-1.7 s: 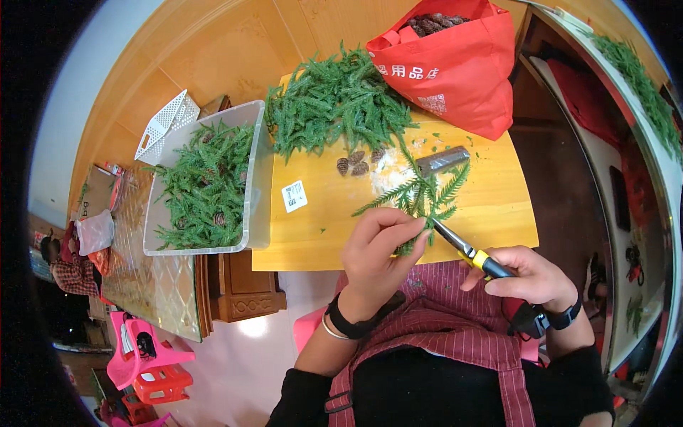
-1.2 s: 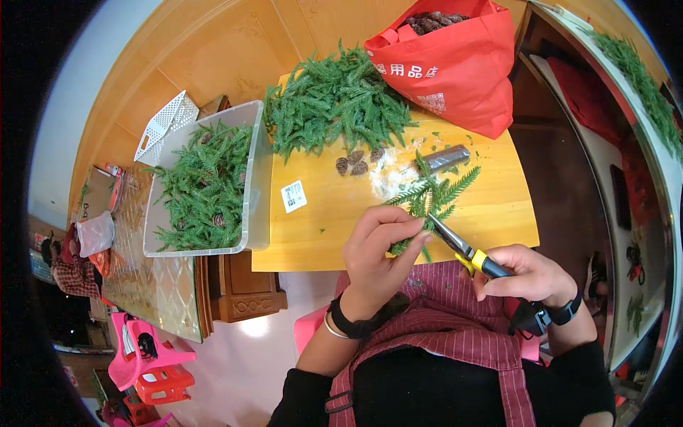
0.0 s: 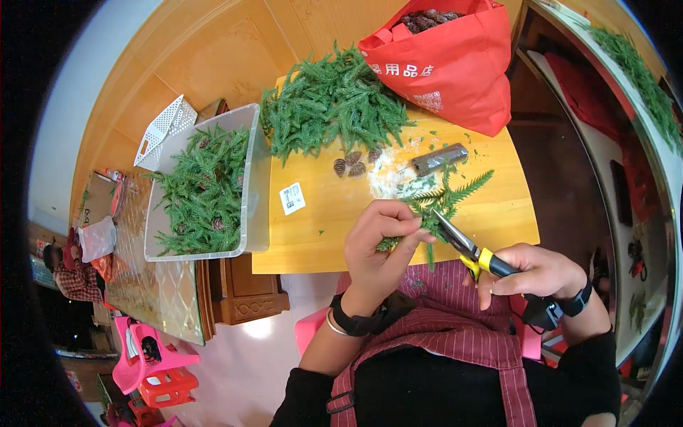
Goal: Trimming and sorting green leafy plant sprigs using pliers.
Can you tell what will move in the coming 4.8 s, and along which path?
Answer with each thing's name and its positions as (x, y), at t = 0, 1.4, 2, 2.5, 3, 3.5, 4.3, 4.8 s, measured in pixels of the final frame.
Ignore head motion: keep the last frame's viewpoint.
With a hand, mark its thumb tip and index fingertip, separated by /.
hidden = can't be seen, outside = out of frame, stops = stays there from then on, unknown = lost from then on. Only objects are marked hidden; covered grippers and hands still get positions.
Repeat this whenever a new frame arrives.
yellow and black needle-nose pliers: (479, 255) (476, 253) (474, 254) (471, 253) (469, 254) (462, 252) (475, 257) (483, 214)
green artificial pine sprig: (433, 211) (440, 219) (443, 220) (441, 222) (440, 221) (436, 219) (420, 219) (432, 225)
left hand: (415, 229)/(412, 227) (418, 226)/(411, 222) (423, 225)/(415, 219) (417, 221)/(413, 217) (415, 216)/(413, 214) (416, 216)/(411, 210) (400, 219)/(398, 208) (430, 236)/(420, 222)
right hand: (492, 294)/(480, 297) (489, 284)/(494, 280) (482, 292)/(481, 294) (479, 285)/(490, 280) (475, 290)/(472, 293) (465, 287)/(474, 281) (484, 290)/(473, 296) (444, 262)/(462, 226)

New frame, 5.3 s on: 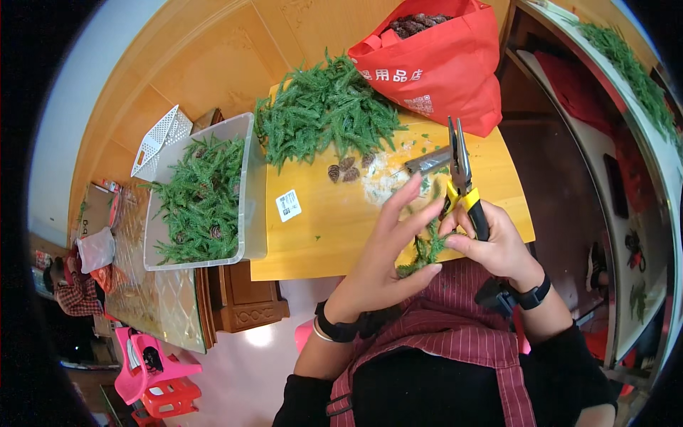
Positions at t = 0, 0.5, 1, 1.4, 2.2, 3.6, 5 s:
yellow and black needle-nose pliers: (464, 192) (468, 173) (454, 205) (442, 204) (423, 215) hidden (480, 175)
green artificial pine sprig: (429, 243) (430, 242) (421, 209) (415, 206) (401, 225) (326, 208) (326, 208)
small brown pine cone: (351, 175) (351, 175) (351, 175) (351, 175) (351, 175) (356, 179) (397, 192)
left hand: (436, 261)/(442, 209) (426, 249)/(432, 219) (414, 215)/(410, 195) (408, 215)/(407, 192) (393, 215)/(395, 210) (355, 184)/(349, 173) (413, 210)/(387, 174)
right hand: (447, 242)/(470, 234) (456, 225)/(474, 222) (454, 240)/(461, 218) (453, 228)/(458, 209) (432, 238)/(440, 217) (421, 180)/(417, 174) (427, 177)/(438, 175)

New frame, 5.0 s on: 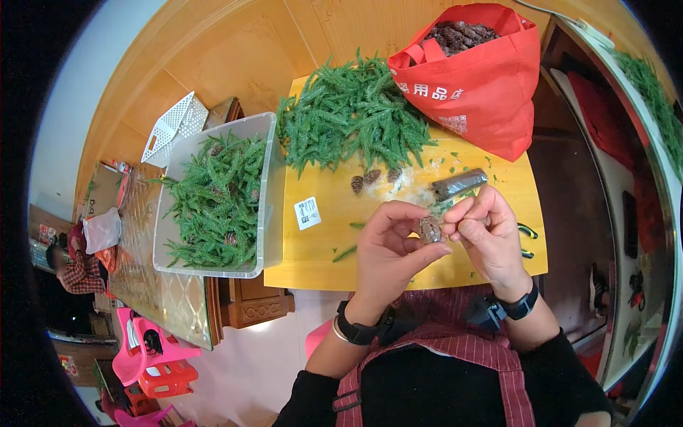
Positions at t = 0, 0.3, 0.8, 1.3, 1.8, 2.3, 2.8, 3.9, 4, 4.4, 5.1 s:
small brown pine cone: (430, 228) (434, 229) (429, 230) (426, 239) (432, 254) (435, 274) (435, 281) (438, 258) (437, 257) (440, 260) (446, 262)
thin brown wire: hidden (448, 221) (443, 223) (439, 229) (440, 237) (429, 244) (419, 251) (442, 236) (443, 237) (452, 252) (465, 258)
left hand: (444, 249)/(422, 210) (426, 234)/(427, 210) (401, 227)/(424, 211) (400, 238)/(419, 225) (409, 250)/(422, 242) (418, 268)/(432, 266) (428, 270)/(436, 274) (431, 263)/(438, 250) (433, 264)/(437, 252) (435, 268)/(433, 255) (438, 267)/(437, 261)
right hand: (465, 221)/(474, 218) (459, 227)/(476, 222) (450, 228)/(467, 221) (445, 232)/(460, 224) (445, 241)/(457, 229) (444, 267)/(434, 238) (442, 295)/(420, 260) (449, 259)/(440, 247) (449, 259)/(441, 248) (449, 252)/(441, 248) (452, 244)/(452, 244)

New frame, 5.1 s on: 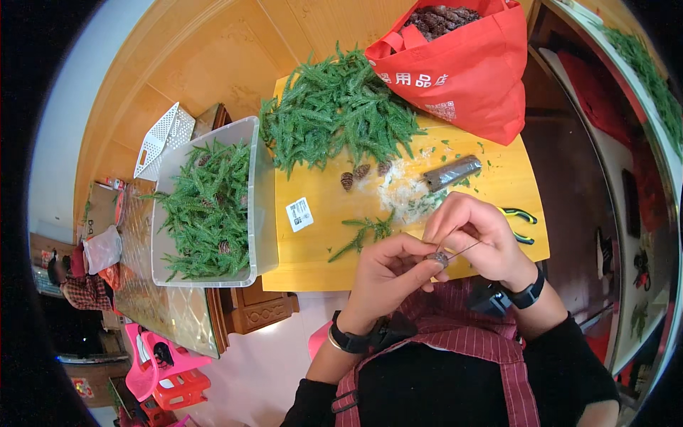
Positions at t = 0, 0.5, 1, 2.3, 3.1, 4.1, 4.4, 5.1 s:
yellow and black needle-nose pliers: (512, 220) (512, 220) (512, 220) (512, 220) (490, 239) (480, 245) (479, 247) (474, 246)
small brown pine cone: (439, 259) (433, 261) (435, 265) (429, 248) (418, 238) (416, 240) (414, 243) (413, 231)
thin brown wire: (460, 252) (453, 256) (453, 255) (433, 237) (414, 219) (414, 213) (413, 215) (421, 220)
left hand: (432, 263)/(431, 256) (427, 262)/(426, 255) (432, 268)/(433, 256) (428, 252)/(424, 241) (404, 231)/(412, 222) (403, 233)/(408, 224) (404, 238)/(408, 227) (407, 232)/(406, 216)
right hand: (445, 239)/(445, 239) (449, 239)/(439, 234) (450, 268)/(445, 252) (471, 243)/(467, 212) (507, 257)/(502, 248) (496, 272)/(504, 263) (494, 270)/(504, 263) (485, 269)/(502, 267)

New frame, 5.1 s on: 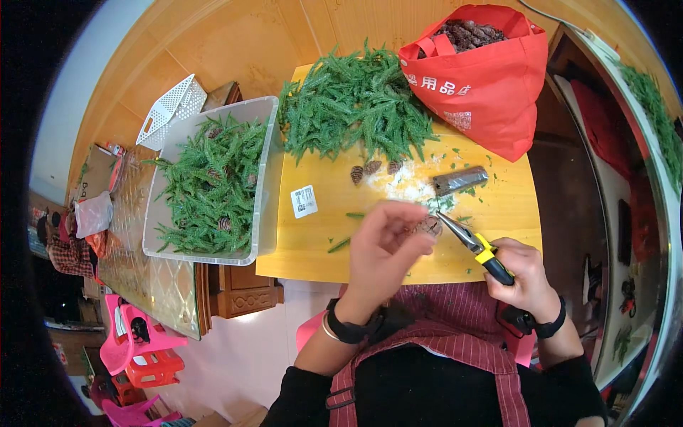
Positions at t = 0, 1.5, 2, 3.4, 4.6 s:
yellow and black needle-nose pliers: (480, 249) (512, 226) (509, 216) stops
green artificial pine sprig: (348, 228) (348, 228) (348, 228) (419, 123) (423, 94)
small brown pine cone: (428, 226) (427, 220) (457, 250) (492, 144) (461, 116)
thin brown wire: (437, 217) (454, 224) (476, 248) (497, 120) (461, 99)
left hand: (422, 226)/(422, 211) (430, 233)/(420, 213) (455, 263)/(448, 241) (424, 128)/(422, 106) (411, 105)/(412, 96)
right hand: (486, 274)/(503, 273) (512, 257)/(520, 250) (486, 257)/(483, 231) (499, 145)/(479, 127) (465, 121)/(451, 98)

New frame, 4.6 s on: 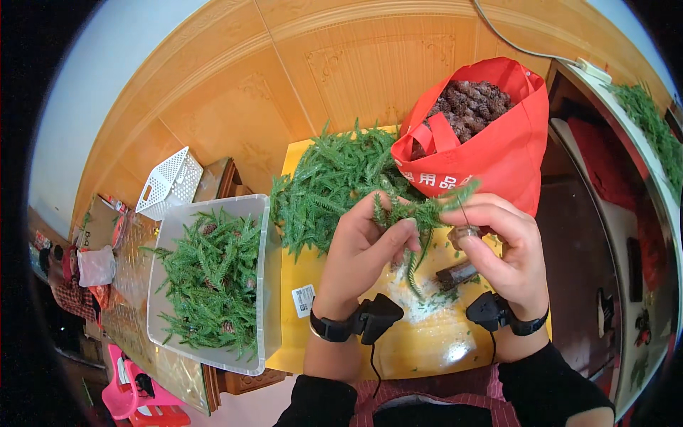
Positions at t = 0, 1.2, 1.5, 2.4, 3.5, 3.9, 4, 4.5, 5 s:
green artificial pine sprig: (422, 218) (416, 214) (417, 217) (420, 224) (430, 220) (441, 224) (439, 226) (443, 230) (447, 231)
small brown pine cone: (464, 236) (454, 242) (453, 246) (456, 252) (455, 241) (449, 234) (447, 233) (445, 232) hidden
thin brown wire: (464, 215) (448, 224) (446, 228) (449, 236) hidden hidden hidden hidden hidden
left hand: (410, 222)/(410, 209) (418, 221)/(411, 195) (409, 216)/(410, 198) (406, 225)/(410, 215) (412, 222)/(409, 214) (431, 226)/(426, 208) (431, 227)/(427, 209) (425, 227)/(427, 218) (438, 239)/(431, 221)
right hand: (468, 240)/(453, 215) (455, 245)/(440, 222) (446, 254)/(441, 230) (451, 257)/(443, 233) (452, 254)/(473, 227) (447, 250)/(470, 180) (448, 250)/(461, 193) (448, 243)/(454, 204) (447, 248)/(467, 208)

